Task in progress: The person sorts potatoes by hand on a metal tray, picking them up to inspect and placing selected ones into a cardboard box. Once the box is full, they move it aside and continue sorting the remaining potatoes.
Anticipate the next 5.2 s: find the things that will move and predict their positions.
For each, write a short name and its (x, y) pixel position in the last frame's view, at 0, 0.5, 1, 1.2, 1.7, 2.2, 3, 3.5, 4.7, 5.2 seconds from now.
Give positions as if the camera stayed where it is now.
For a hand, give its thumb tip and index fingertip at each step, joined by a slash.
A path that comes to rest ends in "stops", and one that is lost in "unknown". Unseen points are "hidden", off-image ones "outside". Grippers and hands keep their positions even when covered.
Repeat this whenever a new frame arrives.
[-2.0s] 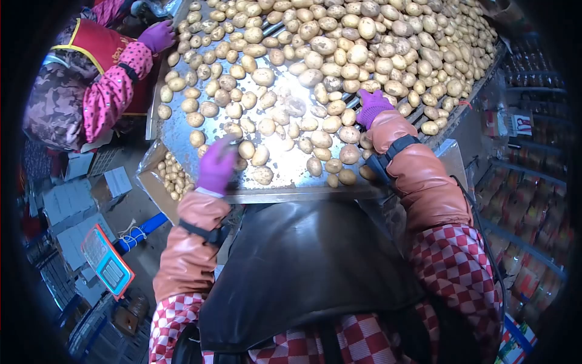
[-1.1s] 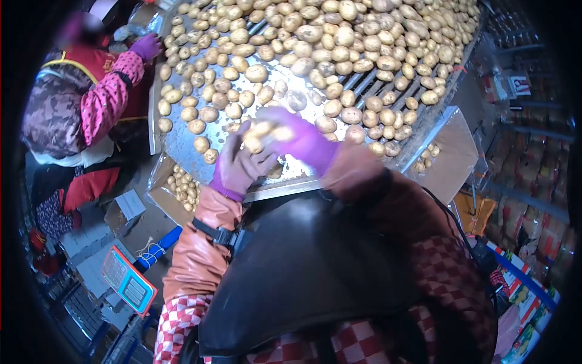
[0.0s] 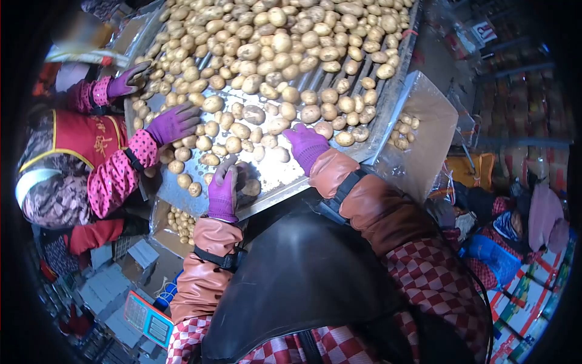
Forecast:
oval yellow potato: hidden (264, 164) (247, 173) (247, 177) (245, 186) (243, 197) hidden hidden hidden hidden
small round yellow potato: hidden hidden hidden hidden hidden hidden hidden hidden (196, 80) (323, 80)
left hand: (232, 166)/(234, 159) (249, 142)/(269, 145) (242, 151)/(257, 157) (254, 146)/(253, 139) (271, 140)/(268, 122) (239, 173)/(241, 161) (195, 202)/(178, 195) (262, 132)/(255, 114) (209, 73)/(198, 73) (223, 70)/(218, 68)
right hand: (294, 146)/(286, 132) (325, 125)/(335, 101) (367, 86)/(371, 71) (360, 90)/(359, 74) (340, 129)/(341, 119) (336, 124)/(338, 115) (265, 58)/(267, 33) (319, 109)/(312, 90) (275, 85)/(267, 78) (329, 67)/(310, 72)

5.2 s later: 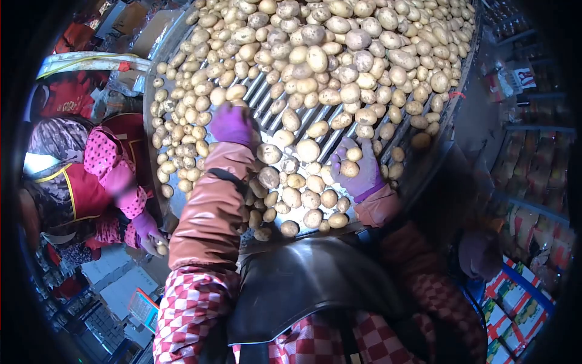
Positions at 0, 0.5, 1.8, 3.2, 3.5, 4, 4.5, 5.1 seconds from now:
small yellow potato: (349, 168) (348, 170) (332, 200) hidden hidden hidden hidden hidden
small round yellow potato: (354, 155) (354, 157) (329, 186) hidden hidden hidden hidden hidden
oblong yellow potato: hidden (306, 86) (313, 181) hidden hidden hidden hidden hidden
round yellow potato: hidden hidden hidden hidden hidden (238, 179) (291, 163) (298, 169)
left hand: (249, 116)/(244, 112) (318, 116)/(315, 101) (319, 196)/(310, 169) (227, 188)/(224, 176) (234, 187)/(234, 172) (249, 186)/(236, 166) (239, 149)/(230, 141) (273, 193)/(271, 172)
right hand: (364, 141)/(343, 142) (353, 151)/(343, 144) (328, 179)/(313, 169) (344, 166)/(346, 140) (343, 200)/(350, 179) (277, 174)/(263, 166) (286, 168)/(280, 149) (296, 174)/(292, 155)

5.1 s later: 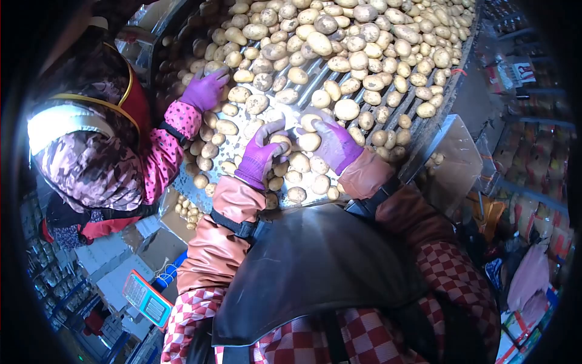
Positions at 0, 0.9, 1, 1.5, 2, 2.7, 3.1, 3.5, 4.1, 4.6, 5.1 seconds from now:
left hand: (285, 143)/(283, 125) (215, 190)/(202, 176) (269, 176)/(254, 153) (279, 130)/(270, 113) (324, 164)/(326, 143) (297, 140)/(296, 122) (293, 145)/(292, 124) (293, 144)/(291, 124) (293, 141)/(292, 120) (292, 141)/(291, 119) (299, 129)/(297, 114)
right hand: (309, 125)/(304, 110) (345, 169)/(339, 159) (355, 167)/(350, 160) (385, 167)/(379, 154) (378, 148)/(374, 134) (328, 102)/(328, 77) (379, 67)/(379, 57) (376, 53)/(375, 44) (371, 61)/(375, 51) (376, 44)/(378, 37) (377, 75)/(381, 66)

